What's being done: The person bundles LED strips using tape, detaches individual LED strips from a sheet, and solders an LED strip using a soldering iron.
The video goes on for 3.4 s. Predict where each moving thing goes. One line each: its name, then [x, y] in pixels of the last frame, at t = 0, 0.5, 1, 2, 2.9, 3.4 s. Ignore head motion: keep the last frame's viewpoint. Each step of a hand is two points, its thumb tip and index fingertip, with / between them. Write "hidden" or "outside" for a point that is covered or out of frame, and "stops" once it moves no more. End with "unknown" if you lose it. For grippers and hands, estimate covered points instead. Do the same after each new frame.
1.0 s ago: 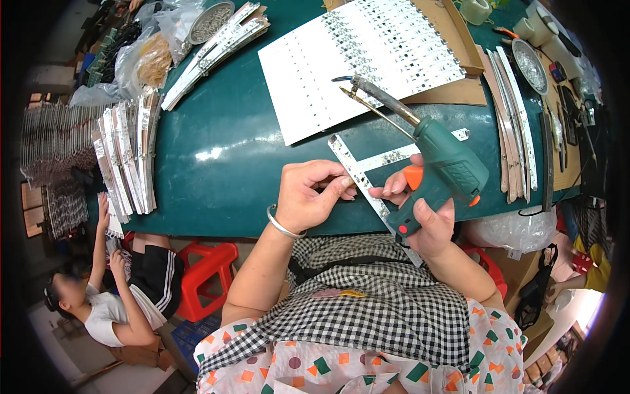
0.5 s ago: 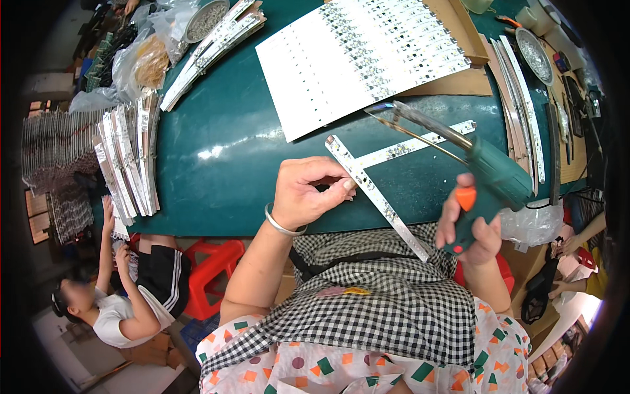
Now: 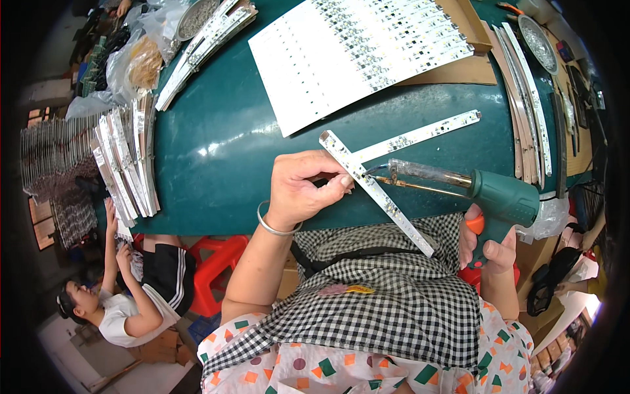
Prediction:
green soldering gun: [495, 195] [487, 193] [486, 192] [513, 192] [528, 212] [523, 207]
right hand: [488, 246]/[471, 210] [480, 243]/[463, 208] [478, 244]/[460, 208] [493, 245]/[482, 197] [502, 279]/[492, 210] [496, 272]/[490, 212]

